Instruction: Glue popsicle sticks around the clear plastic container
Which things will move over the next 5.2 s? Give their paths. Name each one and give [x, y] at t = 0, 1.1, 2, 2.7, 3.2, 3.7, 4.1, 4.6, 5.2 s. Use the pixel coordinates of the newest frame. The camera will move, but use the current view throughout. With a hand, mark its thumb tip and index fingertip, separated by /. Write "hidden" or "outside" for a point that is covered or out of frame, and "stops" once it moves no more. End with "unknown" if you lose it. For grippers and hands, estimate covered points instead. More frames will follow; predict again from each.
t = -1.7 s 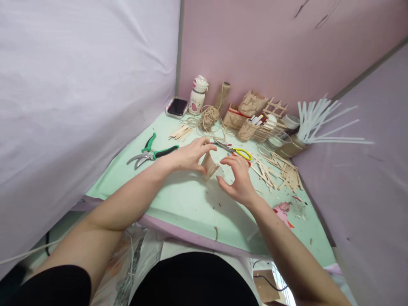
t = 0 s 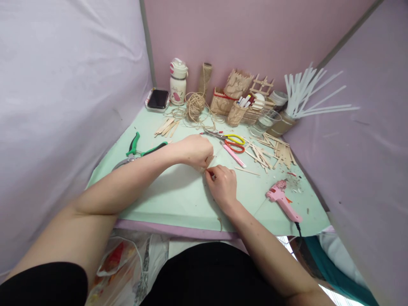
clear plastic container with popsicle sticks glued on: [206, 167] [205, 166] [208, 147] [210, 147] [211, 149] [208, 159] [211, 161] stops
left hand: [203, 162]/[203, 165] [207, 164]/[202, 166] [210, 143]/[204, 144] unknown
right hand: [209, 170]/[206, 174] [211, 167]/[208, 167] [220, 162]/[219, 162] [222, 161]/[219, 163] [222, 162]/[219, 163] [220, 154]/[214, 150] [220, 154]/[217, 156] [219, 154]/[217, 156] [220, 161]/[218, 159]

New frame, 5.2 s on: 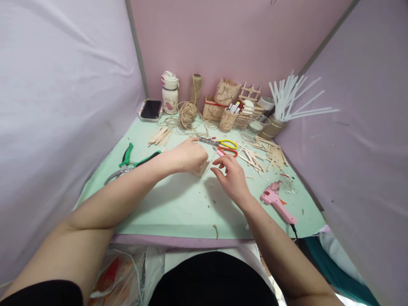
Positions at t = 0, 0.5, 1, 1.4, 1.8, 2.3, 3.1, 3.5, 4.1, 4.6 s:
clear plastic container with popsicle sticks glued on: [205, 168] [204, 169] [205, 170] [211, 165] [220, 163] [217, 162] [200, 169] stops
left hand: [197, 167]/[194, 169] [197, 166]/[195, 170] [201, 167]/[204, 172] [185, 157]/[188, 151] [186, 162]/[183, 168] [185, 163]/[188, 161] [194, 183]/[202, 161] [196, 180]/[200, 164] stops
right hand: [213, 167]/[211, 166] [208, 173]/[204, 176] [215, 166]/[214, 166] [222, 166]/[223, 168] [237, 163]/[236, 164] [231, 166]/[231, 167] [208, 178]/[202, 163] [207, 180]/[200, 167] [207, 179]/[200, 166] [207, 181]/[204, 161]

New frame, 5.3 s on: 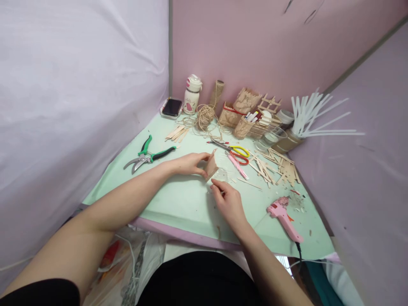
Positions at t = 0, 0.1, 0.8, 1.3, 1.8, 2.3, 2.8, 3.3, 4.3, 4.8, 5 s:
pink utility knife: [238, 166] [238, 166] [238, 166] [238, 166] [238, 166] [238, 166] [238, 166] [240, 165] [229, 179] stops
left hand: [207, 176]/[215, 160] [207, 177]/[215, 160] [209, 177]/[214, 160] [209, 177]/[212, 162] [207, 180]/[213, 161] [209, 180]/[213, 161] [210, 177]/[207, 158] [207, 180]/[209, 150] [208, 181]/[215, 150] stops
right hand: [214, 186]/[209, 181] [212, 187]/[207, 181] [211, 192]/[209, 179] [210, 192]/[209, 179] [210, 193]/[209, 181] [229, 189]/[226, 183] [245, 175]/[242, 174] [244, 171]/[241, 171] [232, 183]/[231, 185] [230, 184]/[229, 187] [229, 184]/[229, 188]

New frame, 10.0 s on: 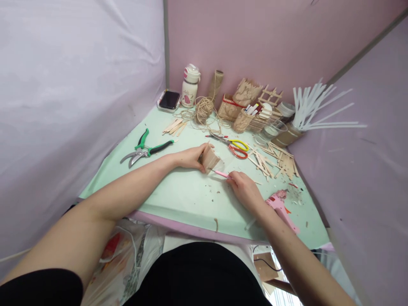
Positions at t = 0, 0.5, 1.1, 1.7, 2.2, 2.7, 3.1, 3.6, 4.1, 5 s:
pink utility knife: [224, 174] [224, 175] [228, 174] [223, 179] [224, 178] [221, 185] [224, 189] [229, 195] [241, 197] [248, 159]
left hand: [205, 173]/[214, 147] [205, 173]/[214, 147] [205, 173]/[213, 147] [205, 173]/[214, 147] [205, 172]/[214, 148] [199, 162]/[209, 147] [193, 148]/[195, 150] [209, 176]/[208, 171] [218, 185]/[212, 190] [210, 169]/[207, 171]
right hand: [229, 179]/[228, 182] [229, 179]/[229, 182] [234, 177]/[232, 179] [230, 181]/[230, 185] [229, 180]/[230, 183] [223, 190]/[225, 190] [225, 193]/[228, 195] [231, 201]/[231, 206] [243, 205]/[241, 209] [245, 165]/[244, 159]

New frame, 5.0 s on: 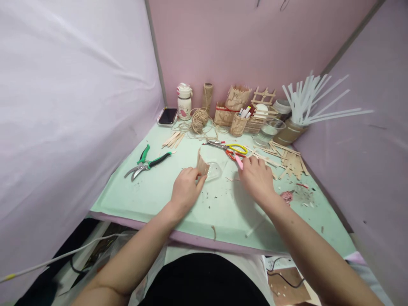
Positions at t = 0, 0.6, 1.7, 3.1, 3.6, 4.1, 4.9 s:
pink utility knife: [239, 162] [243, 170] stops
left hand: [204, 176]/[202, 178] [202, 176]/[204, 181] [199, 170]/[201, 175] [191, 185]/[192, 192] [208, 198]/[209, 209] [204, 194]/[203, 191] [209, 197]/[216, 193]
right hand: [241, 169]/[240, 163] [207, 170]/[203, 166] [207, 170]/[203, 169] [208, 172]/[206, 161] [240, 203]/[237, 192] [295, 215]/[292, 207] [293, 227]/[293, 217]

